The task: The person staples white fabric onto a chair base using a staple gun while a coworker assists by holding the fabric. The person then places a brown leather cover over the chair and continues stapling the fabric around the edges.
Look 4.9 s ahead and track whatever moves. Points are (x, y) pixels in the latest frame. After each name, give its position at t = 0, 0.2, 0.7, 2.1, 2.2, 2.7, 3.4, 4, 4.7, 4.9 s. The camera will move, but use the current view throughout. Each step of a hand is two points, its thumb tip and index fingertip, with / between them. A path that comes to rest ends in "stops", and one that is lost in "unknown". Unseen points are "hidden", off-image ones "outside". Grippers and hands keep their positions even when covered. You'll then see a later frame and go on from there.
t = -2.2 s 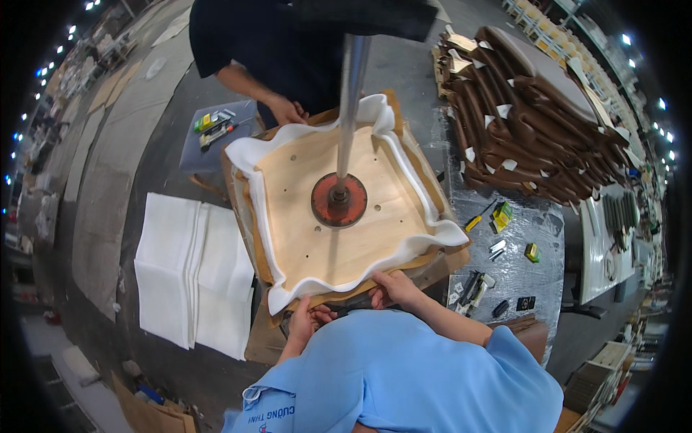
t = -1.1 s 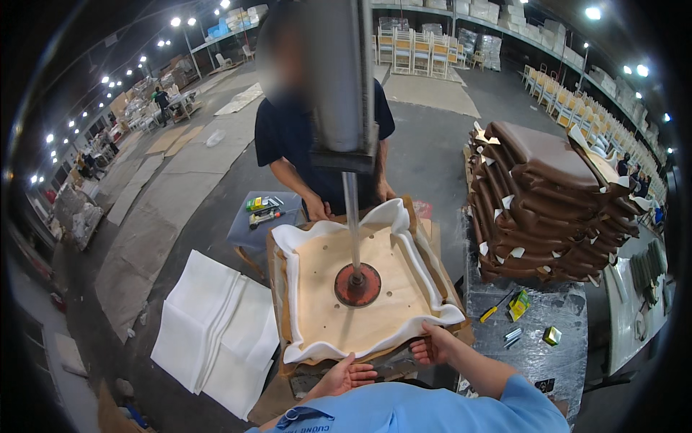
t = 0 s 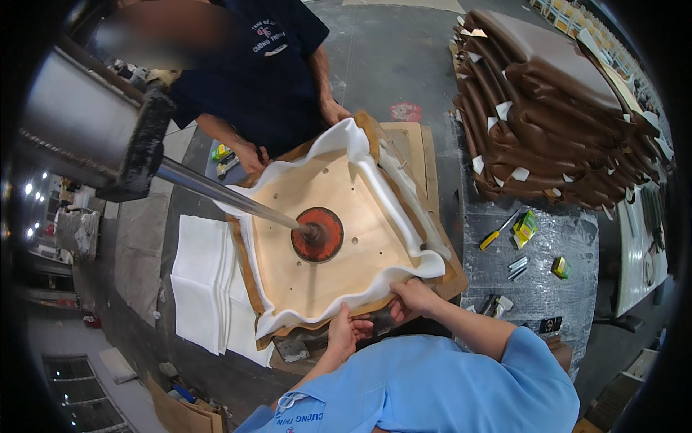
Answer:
gray pneumatic staple gun: (495, 307) (495, 307) (495, 307) (481, 315) (483, 312) (460, 328) (432, 330) (428, 312) stops
left hand: (343, 300)/(366, 314) (343, 306)/(365, 324) (337, 297)/(352, 313) (333, 311)/(351, 326) (338, 308)/(357, 323) (384, 322)/(378, 300) (391, 299)/(393, 295) (388, 302)/(386, 295) (390, 297)/(384, 293) (388, 296)/(381, 291)
right hand: (391, 284)/(390, 304) (393, 288)/(393, 307) (400, 286)/(387, 299) (483, 304)/(492, 299) (481, 302)/(487, 299) (442, 328)/(449, 323) (413, 335)/(428, 318) (408, 320)/(422, 301) stops

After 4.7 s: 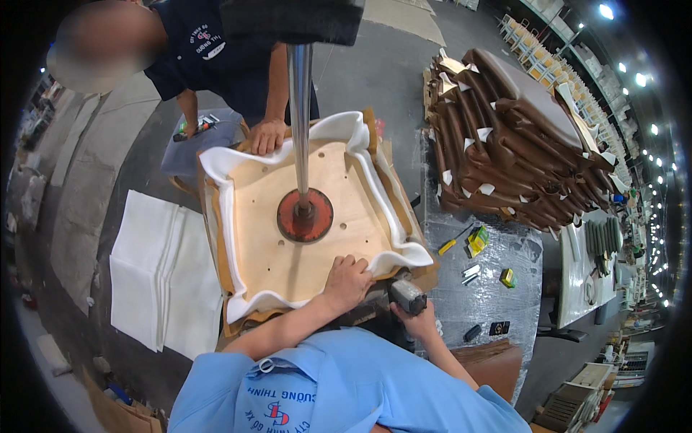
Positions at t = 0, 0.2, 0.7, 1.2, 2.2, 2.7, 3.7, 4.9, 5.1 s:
gray pneumatic staple gun: (407, 299) (406, 299) (400, 284) (389, 263) (382, 259) (379, 259) (365, 288) (380, 282) (379, 280)
left hand: (372, 285)/(366, 281) (369, 284)/(362, 279) (369, 267)/(360, 268) (371, 263)/(364, 263) (368, 265)/(364, 263) (365, 263)/(360, 262) (296, 308)/(293, 305) (309, 306)/(301, 303) (308, 309)/(299, 305)
right hand: (389, 306)/(400, 287) (389, 305)/(398, 286) (391, 292)/(395, 289) (384, 274)/(387, 267) (381, 272)/(383, 267) (378, 270)/(382, 268) (358, 295)/(364, 275) (371, 287)/(381, 280) (370, 287)/(381, 278)

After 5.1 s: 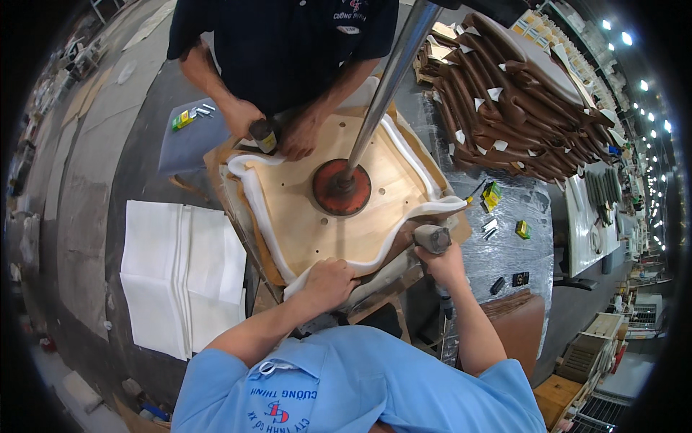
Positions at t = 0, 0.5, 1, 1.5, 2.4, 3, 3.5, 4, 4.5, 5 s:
gray pneumatic staple gun: (431, 240) (434, 248) (383, 273) (378, 272) (439, 257) (430, 229) (424, 225) (426, 232) stops
left hand: (356, 283)/(345, 281) (352, 271)/(346, 273) (355, 265)/(347, 271) (355, 263)/(349, 271) (401, 237)/(393, 228) (400, 234)/(398, 229) (401, 235)/(395, 232) (400, 237)/(394, 235) stops
right hand: (416, 250)/(423, 240) (416, 258)/(422, 252) (368, 286)/(375, 285) (363, 282)/(370, 273) (422, 264)/(427, 258) (419, 239)/(423, 236) (413, 237)/(419, 226) (415, 246)/(419, 238) (410, 239)/(414, 227) (413, 248)/(415, 238)

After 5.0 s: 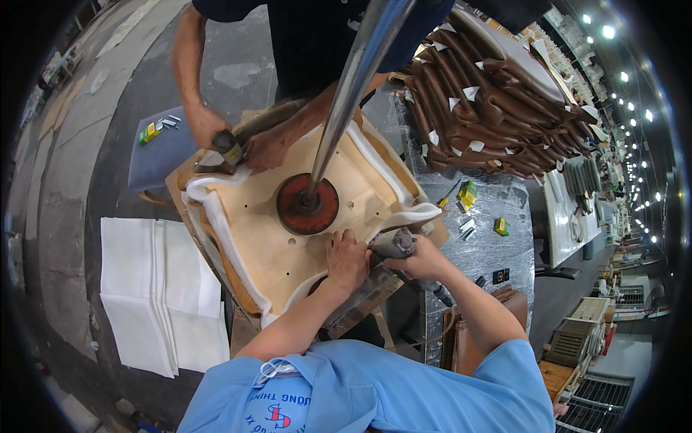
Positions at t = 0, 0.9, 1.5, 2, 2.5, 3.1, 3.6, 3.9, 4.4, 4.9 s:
gray pneumatic staple gun: (395, 247) (386, 253) (391, 257) (389, 256) (390, 256) (386, 254) (392, 266) (387, 266) (381, 263) (383, 268)
left hand: (369, 253)/(364, 251) (364, 259)/(360, 256) (363, 263)/(356, 259) (364, 263)/(356, 260) (362, 262)/(356, 258) (339, 251)/(339, 250) (359, 272)/(350, 265) (359, 268)/(352, 264) stops
right hand: (385, 265)/(388, 253) (379, 270)/(381, 252) (379, 274)/(382, 261) (378, 273)/(382, 260) (379, 274)/(385, 265) (378, 271)/(382, 255) (378, 280)/(382, 271) (374, 281)/(378, 271) (368, 276)/(373, 263) (370, 283)/(374, 275)

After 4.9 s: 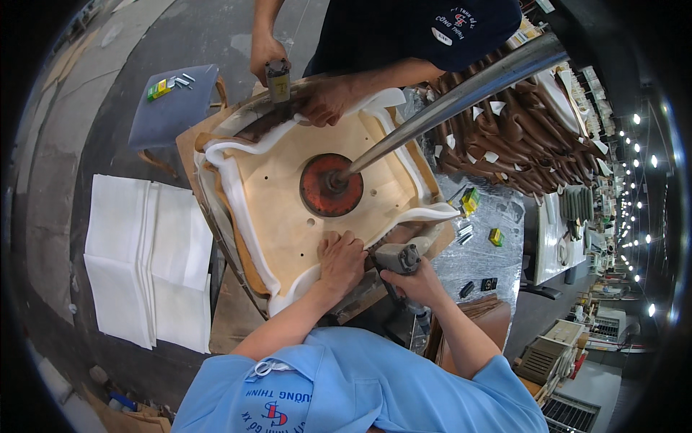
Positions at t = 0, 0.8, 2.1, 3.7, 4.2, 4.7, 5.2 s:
gray pneumatic staple gun: (396, 261) (399, 255) (393, 269) (384, 274) (382, 278) (384, 275) (375, 273)
left hand: (365, 254)/(360, 253) (358, 254)/(354, 251) (355, 259)/(354, 256) (348, 257)/(349, 254) (352, 257)/(352, 256) (343, 247)/(346, 246) (332, 255)/(336, 252)
right hand: (383, 274)/(386, 266) (386, 267)/(388, 257) (378, 280)/(381, 269) (368, 284)/(373, 277) (365, 288)/(370, 280) (366, 283)/(371, 279) (356, 282)/(364, 277)

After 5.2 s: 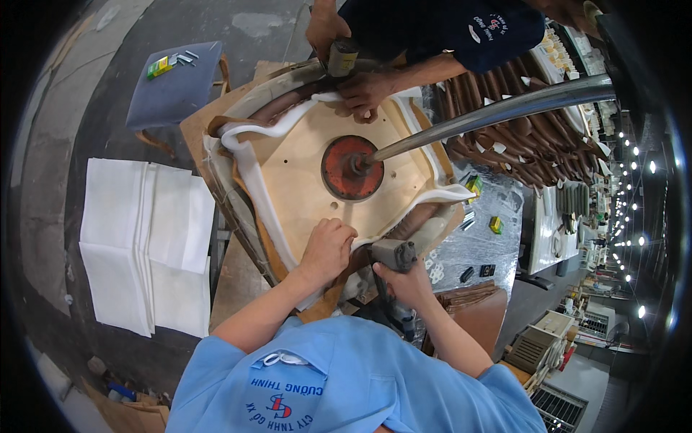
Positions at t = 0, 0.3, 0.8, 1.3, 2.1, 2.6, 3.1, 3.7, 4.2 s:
plywood chair seat with white padding and brown leather cover: (342, 179) (344, 177) (344, 176) (357, 188) (369, 198) (366, 191) (355, 182) stops
gray pneumatic staple gun: (393, 258) (395, 264) (415, 311) (417, 310) (395, 269) (387, 272) (379, 275) (389, 273) (398, 267)
left hand: (350, 239)/(354, 235) (350, 244)/(352, 240) (369, 285)/(372, 252) (368, 266)/(366, 267) (340, 286)/(336, 281) (315, 277)/(314, 270) (303, 272)/(300, 263) (313, 276)/(309, 269) (332, 281)/(327, 274)
right hand: (374, 267)/(380, 261) (376, 274)/(384, 261) (396, 317)/(414, 296) (402, 316)/(417, 294) (384, 283)/(391, 252) (376, 286)/(380, 258) (370, 286)/(375, 256) (378, 285)/(382, 258) (387, 278)/(393, 251)

